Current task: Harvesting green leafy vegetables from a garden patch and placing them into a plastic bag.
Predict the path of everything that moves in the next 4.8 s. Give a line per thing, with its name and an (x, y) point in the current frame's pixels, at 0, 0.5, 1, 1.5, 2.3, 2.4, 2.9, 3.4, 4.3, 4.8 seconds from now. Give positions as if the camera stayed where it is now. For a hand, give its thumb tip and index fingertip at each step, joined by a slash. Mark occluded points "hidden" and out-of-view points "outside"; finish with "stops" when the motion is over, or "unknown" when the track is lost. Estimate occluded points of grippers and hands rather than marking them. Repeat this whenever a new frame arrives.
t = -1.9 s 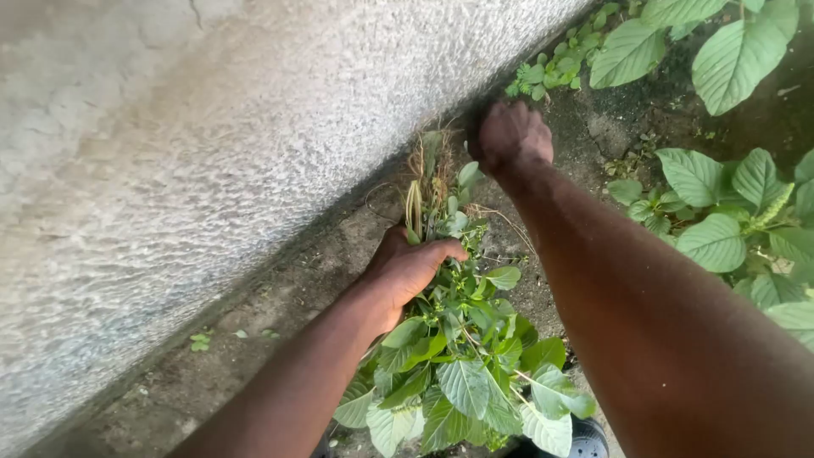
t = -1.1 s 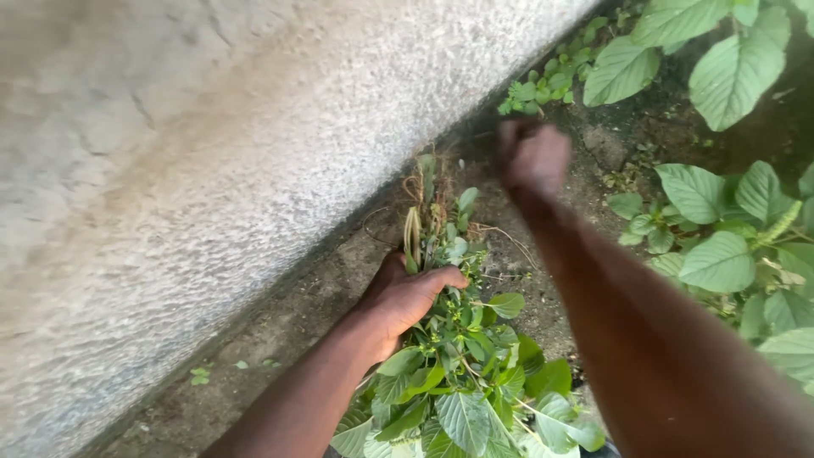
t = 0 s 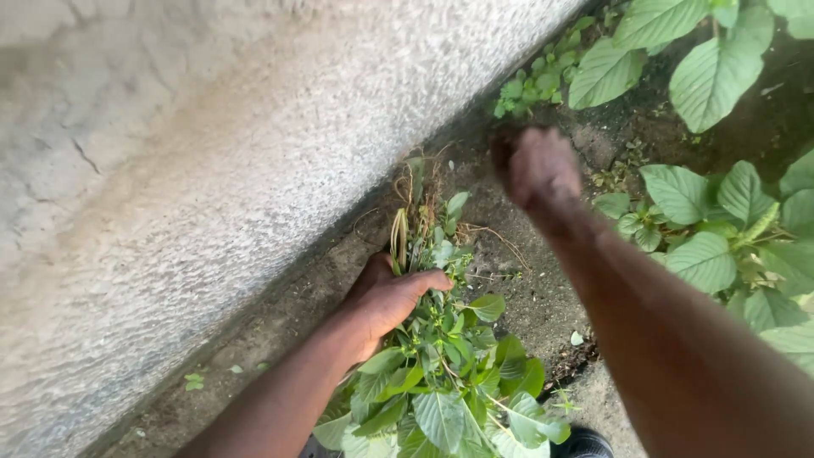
bunch of leafy greens with roots: (439, 337) (455, 320) (463, 319) (458, 328) (464, 305) (462, 302) (468, 322) (508, 274) (500, 259) (487, 234)
broad-leaved amaranth plant with seed spike: (693, 38) (693, 38) (693, 38) (693, 38) (693, 38) (693, 38) (693, 38) (693, 38) (693, 38) (578, 37)
small green sprig: (528, 89) (528, 89) (528, 89) (538, 66) (520, 148) (510, 205) hidden hidden hidden hidden
left hand: (448, 284)/(409, 271) (471, 267)/(428, 256) (470, 276)/(436, 268) (468, 283)/(439, 279) (477, 248)/(438, 235) (479, 238)/(437, 229) (495, 289)/(454, 280) (511, 285)/(501, 284) (509, 235)/(496, 211) (495, 199)/(444, 183)
right hand: (495, 155)/(513, 166) (532, 154)/(529, 157) (550, 119)/(510, 97) (504, 105)/(527, 79) (510, 147)/(499, 150) (505, 208)/(492, 198) (460, 317)/(506, 235) (489, 326)/(559, 236) (580, 149)/(688, 77) (547, 79)/(539, 57)

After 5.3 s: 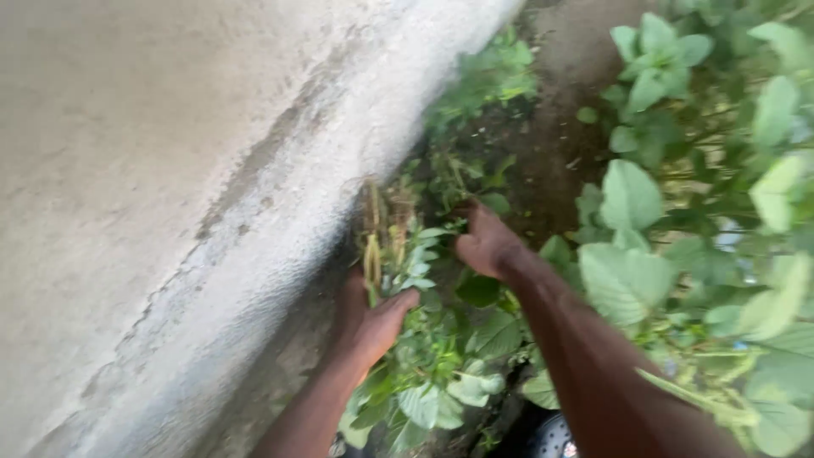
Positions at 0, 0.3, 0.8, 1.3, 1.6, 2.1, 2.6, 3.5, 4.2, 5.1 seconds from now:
bunch of leafy greens with roots: (420, 331) (411, 333) (413, 336) (419, 335) (421, 336) (424, 334) (475, 358) (437, 433) (382, 415) (367, 340)
thin-stemmed plant with small leaves: (477, 87) (477, 87) (477, 87) (477, 87) (481, 126) (527, 242) (667, 303) hidden hidden hidden
left hand: (419, 293)/(399, 266) (412, 296)/(385, 290) (410, 307)/(395, 283) (386, 293)/(397, 292) (422, 309)/(402, 286) (425, 313)/(394, 308) (492, 312)/(455, 302) (469, 347)/(430, 354) (412, 248)/(438, 255) (359, 268)/(344, 257)
right hand: (462, 231)/(457, 200) (437, 184)/(437, 214) (454, 179)/(456, 149) (434, 188)/(446, 192) (435, 184)/(440, 197) (469, 220)/(470, 226) (553, 271)/(511, 288) (483, 370)/(503, 340) (402, 241)/(408, 243) (457, 159)/(454, 164)

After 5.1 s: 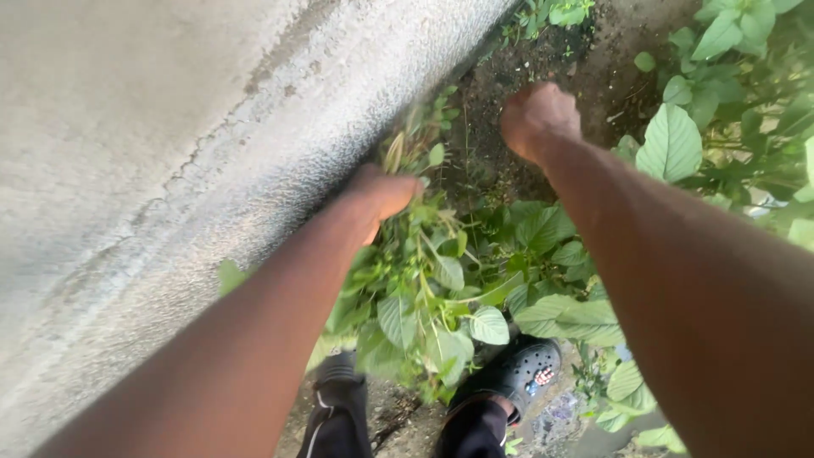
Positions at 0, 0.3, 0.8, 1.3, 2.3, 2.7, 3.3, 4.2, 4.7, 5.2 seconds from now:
bunch of leafy greens with roots: (413, 261) (420, 282) (443, 279) (484, 264) (433, 292) (464, 309) (459, 324) (466, 321) (465, 336) (470, 333)
small leafy seedling: (441, 112) (441, 112) (441, 112) (441, 112) (441, 112) (441, 112) (515, 165) (468, 187) (474, 212) hidden
left hand: (418, 193)/(400, 186) (415, 216)/(402, 218) (446, 218)/(424, 220) (504, 199)/(466, 202) (437, 237)/(427, 250) (465, 260)/(455, 266) (453, 279)/(447, 297) (463, 265)/(457, 287) (464, 278)/(443, 283) (469, 280)/(454, 280)
right hand: (519, 108)/(513, 114) (484, 137)/(492, 139) (522, 113)/(508, 123) (527, 180)/(524, 158) (496, 184)/(506, 168) (475, 148)/(488, 138) (501, 154)/(497, 140) (480, 155)/(481, 154) (471, 187)/(475, 182) (476, 182)/(494, 181)

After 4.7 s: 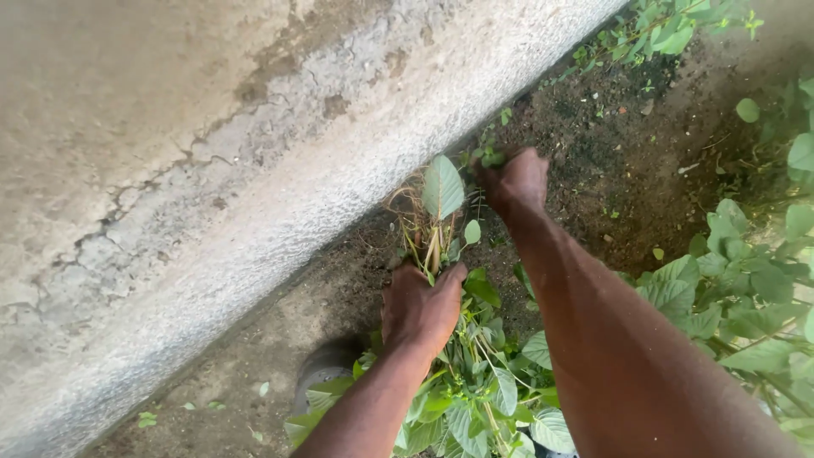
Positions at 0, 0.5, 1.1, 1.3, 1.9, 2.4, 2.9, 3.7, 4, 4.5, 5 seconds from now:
bunch of leafy greens with roots: (455, 337) (462, 334) (467, 328) (470, 335) (456, 296) (457, 306) (460, 297) (464, 300) (466, 306) (465, 298) (483, 273)
left hand: (461, 265)/(435, 270) (467, 268)/(448, 267) (470, 263)/(452, 273) (476, 265)/(454, 268) (458, 219)/(423, 236) (461, 243)/(426, 254) (475, 242)/(438, 250) (449, 219)/(436, 231) (472, 249)/(424, 254) (471, 246)/(420, 255) (492, 214)/(465, 213)
right hand: (481, 162)/(486, 157) (486, 159)/(509, 160) (490, 145)/(514, 132) (504, 156)/(512, 162) (472, 215)/(464, 213) (493, 208)/(472, 224) (486, 150)/(483, 152) (464, 244)/(455, 235) (500, 168)/(496, 157) (500, 111)/(502, 128) (521, 158)/(512, 171)

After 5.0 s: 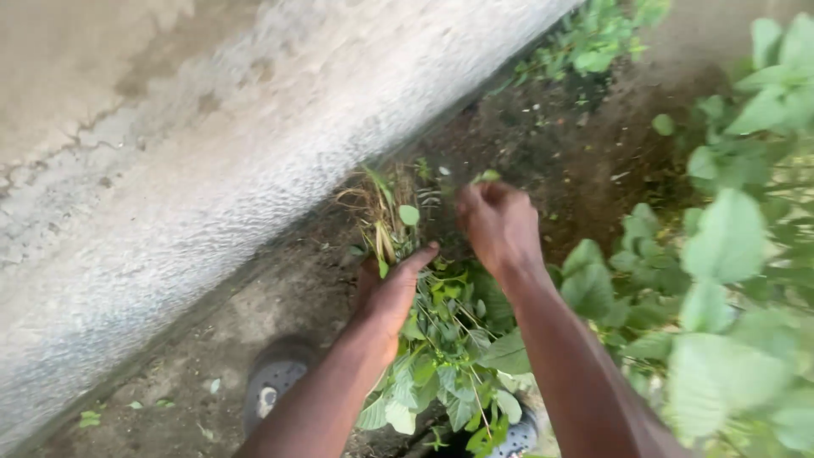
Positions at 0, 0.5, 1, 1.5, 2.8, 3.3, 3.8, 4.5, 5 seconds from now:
bunch of leafy greens with roots: (432, 312) (458, 275) (459, 283) (443, 285) (509, 243) (526, 213) (487, 246) (468, 235) (463, 234)
left hand: (439, 253)/(417, 248) (503, 215)/(444, 217) (473, 247)/(433, 240) (462, 238)/(433, 250) (560, 182)/(497, 178) (593, 152)/(533, 145) (518, 198)/(489, 203) (496, 198)/(479, 200) (492, 196)/(472, 198)
right hand: (470, 194)/(463, 205) (498, 235)/(501, 222) (545, 65)/(536, 69) (484, 163)/(492, 142) (631, 165)/(574, 178) (584, 173)/(664, 113) (574, 123)/(603, 60) (538, 135)/(523, 122) (510, 167)/(515, 114)

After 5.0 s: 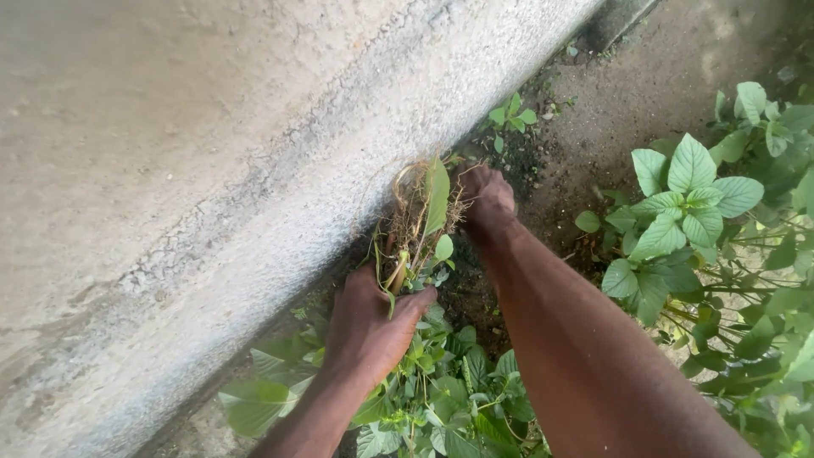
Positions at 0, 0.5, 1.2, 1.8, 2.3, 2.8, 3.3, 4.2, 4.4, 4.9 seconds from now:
bunch of leafy greens with roots: (410, 337) (412, 330) (457, 327) (461, 271) (425, 295) (406, 296) (400, 302) (400, 311) (403, 307) (409, 311)
bushy small-leaved weed: (510, 118) (510, 118) (510, 118) (510, 118) (516, 126) (522, 132) (526, 138) hidden hidden hidden
left hand: (430, 295)/(415, 296) (432, 279)/(407, 289) (529, 246)/(470, 230) (495, 225)/(453, 215) (443, 241)/(425, 240) (436, 241)/(422, 221) (428, 243)/(409, 221) (436, 256)/(414, 230) (436, 254)/(419, 227) (438, 262)/(420, 232)
right hand: (474, 224)/(468, 171) (465, 252)/(472, 250) (506, 288)/(501, 277) (571, 174)/(561, 177) (480, 156)/(507, 106) (491, 124)/(501, 130) (525, 144)/(531, 142) (515, 122)/(508, 109) (502, 142)/(503, 138) (552, 109)/(560, 119)

